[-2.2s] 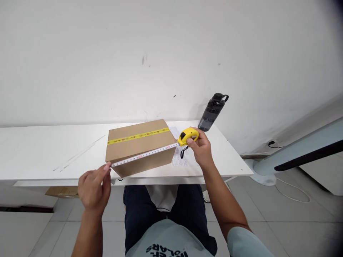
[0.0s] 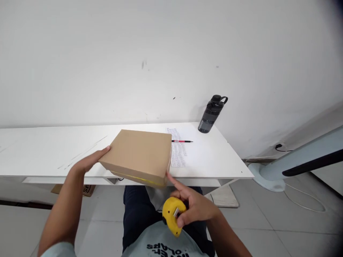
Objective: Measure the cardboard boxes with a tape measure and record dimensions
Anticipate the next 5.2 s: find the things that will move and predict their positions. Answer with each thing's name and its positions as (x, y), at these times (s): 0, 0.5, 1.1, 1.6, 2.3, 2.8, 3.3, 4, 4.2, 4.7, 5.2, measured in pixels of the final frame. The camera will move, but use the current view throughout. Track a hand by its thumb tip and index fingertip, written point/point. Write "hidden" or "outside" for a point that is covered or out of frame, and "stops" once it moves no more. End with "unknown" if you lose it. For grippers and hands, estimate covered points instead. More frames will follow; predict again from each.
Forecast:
cardboard box with yellow tape: (139, 156) (141, 163) (141, 144) stops
yellow tape measure: (174, 214) (177, 187) (166, 204) (163, 184) (175, 150) (175, 151) (175, 164) (176, 192) (179, 194) (183, 178) (185, 180)
red and black pen: (182, 141) (182, 141) (182, 141) (182, 141) (182, 141) (182, 141) (182, 141) (182, 141) (182, 141) (201, 148) (203, 155)
left hand: (112, 147)/(113, 153) (124, 121)/(125, 123) (143, 252)/(140, 235) (94, 203)/(92, 205) (116, 184)/(123, 176) (126, 190)/(123, 178) (133, 177)/(133, 176) (181, 208)/(177, 182) (189, 210)/(180, 180) (187, 186)/(184, 168) (190, 189)/(185, 168)
right hand: (179, 228)/(163, 175) (179, 188)/(173, 161) (174, 214)/(162, 184) (164, 191)/(174, 160) (174, 156)/(184, 138) (174, 156)/(179, 142) (170, 172)/(177, 160) (192, 178)/(180, 181) (191, 142)/(192, 138) (192, 143)/(191, 142) (187, 147)/(186, 150)

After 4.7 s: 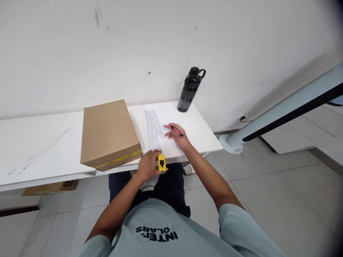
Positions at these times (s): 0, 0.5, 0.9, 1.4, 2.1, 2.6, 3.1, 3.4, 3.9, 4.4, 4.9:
yellow tape measure: (161, 163) (163, 164) (164, 165) (164, 164) (164, 165) (164, 166) (164, 165) (164, 166) (164, 165) (158, 184) (135, 187)
red and black pen: (177, 131) (179, 138) (175, 136) (175, 136) (175, 136) (175, 136) (174, 135) (174, 135) (175, 135) (162, 139) (144, 147)
left hand: (166, 169)/(162, 153) (168, 172)/(163, 154) (169, 172)/(163, 154) (168, 172)/(163, 154) (168, 172)/(163, 154) (168, 172)/(163, 154) (168, 172)/(163, 154) (168, 173)/(163, 154) (168, 173)/(162, 154) (167, 198)/(156, 167) (146, 200)/(133, 169)
right hand: (168, 127)/(167, 127) (163, 132)/(163, 136) (161, 135)/(166, 141) (161, 136)/(166, 142) (162, 135)/(167, 141) (162, 135)/(167, 141) (163, 135)/(168, 141) (163, 135)/(168, 141) (164, 133)/(167, 140) (165, 134)/(162, 128) (141, 187)/(130, 176)

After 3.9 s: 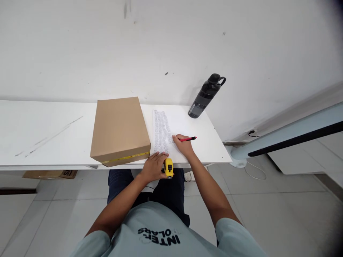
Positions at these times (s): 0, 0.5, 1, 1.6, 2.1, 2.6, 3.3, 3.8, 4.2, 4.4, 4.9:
cardboard box with yellow tape: (120, 131) (120, 131) (120, 131) (120, 131) (120, 131) (120, 131) (120, 131) (120, 132) (110, 142) (110, 143) (115, 136)
yellow tape measure: (169, 168) (164, 188) (142, 188) (157, 153) (157, 134) (158, 134) (158, 167) (169, 167) (173, 162) (169, 161) (152, 168)
red and black pen: (186, 139) (171, 141) (161, 148) stops
left hand: (172, 176)/(169, 157) (172, 204)/(165, 170) (152, 202)/(143, 168) (71, 178)/(70, 175) (84, 163)/(90, 149) (94, 160)/(92, 149) (145, 179)/(145, 172) (150, 145)/(139, 131) (93, 175)/(101, 158) (70, 170)/(77, 153) (128, 182)/(127, 174)
right hand: (173, 135)/(176, 143) (174, 136)/(171, 130) (149, 189)/(137, 175) (149, 163)/(164, 146) (154, 141)/(164, 127) (154, 140)/(164, 127) (152, 173)/(162, 164) (164, 167)/(170, 163) (169, 161)/(174, 160) (165, 161)/(171, 159) (148, 174)/(159, 162)

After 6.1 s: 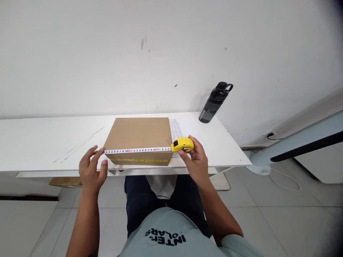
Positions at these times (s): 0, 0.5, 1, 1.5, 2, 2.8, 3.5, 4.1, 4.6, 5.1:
cardboard box with yellow tape: (139, 140) (139, 140) (139, 140) (139, 140) (139, 140) (136, 148) (147, 140) stops
yellow tape measure: (183, 145) (189, 145) (186, 145) (187, 149) (171, 178) (172, 205) (164, 188) (193, 153) (185, 144) (185, 145)
left hand: (104, 160)/(103, 149) (99, 151)/(102, 144) (103, 151)/(103, 143) (107, 157)/(104, 153) (159, 191)/(152, 181) (103, 143)/(79, 133) (141, 203)/(137, 192) (101, 167)/(95, 164) (120, 172)/(125, 153) (129, 172)/(124, 152)
right hand: (179, 151)/(187, 136) (185, 150)/(194, 136) (183, 152)/(191, 136) (187, 155)/(192, 140) (172, 186)/(172, 166) (180, 214)/(163, 183) (170, 207)/(167, 176) (195, 160)/(202, 146) (187, 151)/(190, 135) (187, 150)/(191, 135)

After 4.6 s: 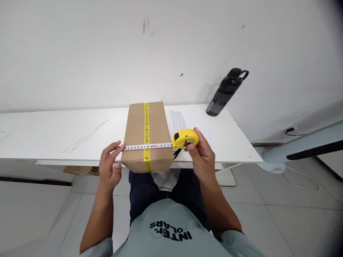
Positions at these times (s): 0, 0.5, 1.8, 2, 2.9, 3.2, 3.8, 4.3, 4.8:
red and black pen: hidden hidden hidden (202, 123) (207, 136) stops
left hand: (117, 165)/(123, 146) (127, 165)/(123, 146) (127, 160)/(121, 144) stops
right hand: (187, 146)/(192, 129) (187, 145)/(192, 129) (196, 135)/(192, 134) (198, 132)/(197, 130) (194, 138)/(194, 141) stops

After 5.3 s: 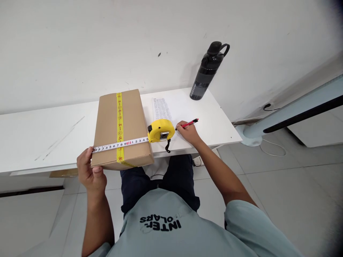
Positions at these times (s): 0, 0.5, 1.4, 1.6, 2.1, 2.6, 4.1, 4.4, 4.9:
cardboard box with yellow tape: (121, 128) (121, 128) (121, 128) (121, 128) (121, 128) (121, 128) (121, 128) (121, 128) (131, 124)
yellow tape measure: (161, 131) (161, 131) (160, 135) (163, 140) (157, 144) (109, 157) (174, 131) (186, 147) (188, 155)
red and black pen: (188, 124) (188, 123) (173, 126) stops
left hand: (98, 167)/(90, 149) (97, 168)/(90, 149) (100, 168)/(89, 157) (100, 167)/(89, 159) (99, 167)/(86, 163) (105, 166)/(95, 170) (105, 157)/(104, 153) (121, 177)/(121, 182) (177, 170)/(162, 148)
right hand: (177, 127)/(177, 130) (178, 127)/(179, 130) (177, 125)/(176, 117) (183, 139)/(177, 118) (167, 146)/(169, 149) (135, 172)/(142, 141) (172, 138)/(178, 117) (185, 156)/(192, 132) (187, 163)/(192, 145)

